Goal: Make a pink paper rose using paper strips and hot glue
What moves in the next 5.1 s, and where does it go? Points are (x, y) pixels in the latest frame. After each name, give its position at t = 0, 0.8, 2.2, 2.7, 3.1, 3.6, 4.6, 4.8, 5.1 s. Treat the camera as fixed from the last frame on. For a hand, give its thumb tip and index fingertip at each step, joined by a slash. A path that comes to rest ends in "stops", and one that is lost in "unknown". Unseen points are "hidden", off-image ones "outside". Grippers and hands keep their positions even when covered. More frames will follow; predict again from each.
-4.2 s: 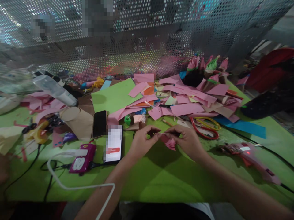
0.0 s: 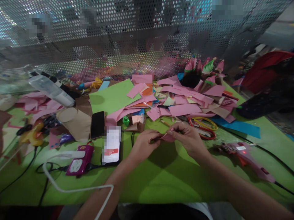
pink paper rose: (168, 136) (168, 137) (164, 130) (167, 129) (168, 127) (165, 136) (165, 140) stops
brown paper cone: (156, 139) (156, 139) (153, 136) (158, 136) (159, 127) (158, 135) (160, 138) (160, 138) hidden
left hand: (159, 141)/(164, 139) (161, 139)/(164, 139) (159, 134)/(163, 135) (161, 136)/(163, 134) (133, 128)/(135, 119) (134, 133)/(134, 127) (161, 142)/(156, 126) (164, 142)/(157, 125) unknown
right hand: (166, 132)/(169, 134) (167, 130)/(167, 133) (167, 132)/(164, 126) (165, 134)/(163, 129) (168, 130)/(167, 129) (164, 133)/(163, 130) (152, 135)/(147, 124) (88, 126)/(81, 107) (72, 128)/(64, 109)

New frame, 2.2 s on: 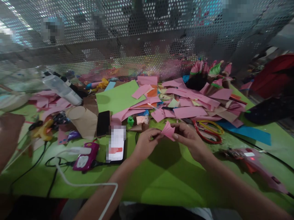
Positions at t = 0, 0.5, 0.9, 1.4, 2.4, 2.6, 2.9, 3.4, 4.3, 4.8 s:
pink paper rose: (169, 131) (172, 130) (173, 128) (169, 137) (169, 141) stops
brown paper cone: (158, 136) (162, 137) (163, 128) (162, 136) (164, 139) (164, 139) hidden hidden hidden hidden
beige tissue roll: (80, 120) (80, 120) (80, 120) (80, 120) (80, 120) (80, 120) (80, 120) (72, 109) (150, 120) (148, 124)
left hand: (164, 135)/(167, 136) (166, 137)/(167, 135) (138, 128)/(140, 119) (139, 132)/(138, 127) (165, 143)/(160, 127) (168, 143)/(161, 126) unknown
right hand: (172, 133)/(169, 127) (170, 135)/(168, 130) (173, 131)/(172, 130) (168, 135)/(167, 131) (157, 135)/(153, 124) (96, 124)/(91, 105) (80, 125)/(74, 106) (68, 101)/(77, 94) (158, 134)/(159, 122) (185, 117)/(187, 115)

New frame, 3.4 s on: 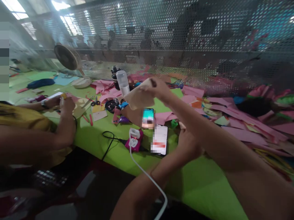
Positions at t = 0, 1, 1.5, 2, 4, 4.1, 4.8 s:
beige tissue roll: (142, 95) (205, 125) (198, 129) (202, 134) (206, 137) (206, 137) (217, 143)
left hand: (207, 139)/(206, 133) (212, 130)/(206, 125) unknown
right hand: (143, 89)/(145, 85) (214, 141)/(218, 130) (253, 134)/(254, 133) (278, 135)/(258, 132) (274, 133)/(263, 134) (276, 133)/(263, 134) outside

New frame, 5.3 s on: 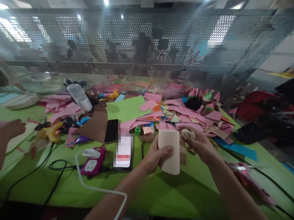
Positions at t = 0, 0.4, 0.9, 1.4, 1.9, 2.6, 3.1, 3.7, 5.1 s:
beige tissue roll: (169, 151) (169, 149) (164, 144) (166, 146) (139, 107) (131, 110) (132, 110) (135, 111) (135, 111)
torn beige tissue sheet: hidden hidden hidden hidden (205, 144) (196, 140) (194, 139) (188, 133) (187, 130)
left hand: (173, 148)/(169, 138) (170, 143)/(167, 133) (165, 136)/(161, 134) (166, 136)/(164, 137) (149, 111)/(134, 102) (139, 110)/(127, 101) (136, 108)/(123, 97) (191, 140)/(188, 135) (144, 121)/(145, 119)
right hand: (179, 136)/(179, 129) (178, 142)/(181, 140) (191, 130)/(195, 129) (193, 131)/(193, 133) (211, 131)/(210, 133) (203, 131)/(202, 127) (199, 128)/(198, 126) (191, 131)/(188, 124) (192, 132)/(195, 133)

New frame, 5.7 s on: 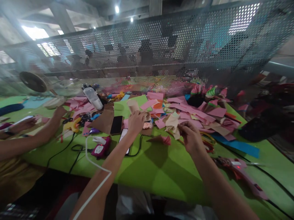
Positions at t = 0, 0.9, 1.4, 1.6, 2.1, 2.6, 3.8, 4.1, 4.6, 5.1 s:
torn beige tissue sheet: (173, 125) (161, 131) (164, 128) (164, 128) (163, 125) (167, 124) (167, 129) (167, 128) (165, 130) (169, 127)
left hand: (143, 117)/(146, 113) (159, 128)/(156, 126) (162, 129)/(157, 124) (165, 132)/(162, 127) (162, 129)/(159, 127) (161, 127)/(167, 127) (162, 130)/(163, 129) (167, 133)/(163, 129) (161, 129)/(160, 126) (159, 130)/(159, 128)
right hand: (178, 126)/(181, 128) (159, 139)/(163, 127) (169, 128)/(172, 126) (169, 128)/(172, 123) (170, 137)/(167, 127) (170, 128)/(174, 129) (169, 128)/(171, 128) (170, 128)/(174, 129) (171, 131)/(174, 127) (167, 134)/(168, 122)

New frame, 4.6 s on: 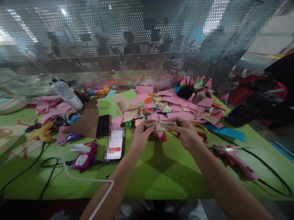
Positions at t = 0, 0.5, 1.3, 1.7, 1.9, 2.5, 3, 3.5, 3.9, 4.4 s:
brown paper cone: (154, 137) (152, 135) (149, 125) (152, 125) (153, 125) (156, 129) (156, 133) stops
torn beige tissue sheet: (161, 126) (165, 123) (179, 118) (182, 118) (183, 118) (172, 133) (165, 134) (164, 132) (157, 132) hidden
left hand: (157, 126)/(155, 122) (154, 127)/(154, 125) (151, 131)/(151, 128) (160, 132)/(154, 122) (160, 133)/(157, 123) (164, 140)/(163, 128) (167, 143)/(165, 132) (169, 142)/(165, 137) (169, 141)/(164, 135) (166, 141)/(162, 136)
right hand: (167, 127)/(169, 122) (164, 131)/(163, 117) (176, 119)/(178, 117) (180, 119)/(182, 116) (179, 120)/(181, 117) (167, 133)/(163, 131) (165, 134)/(157, 134) (167, 131)/(162, 133) (161, 134)/(154, 133) (164, 134)/(160, 137)

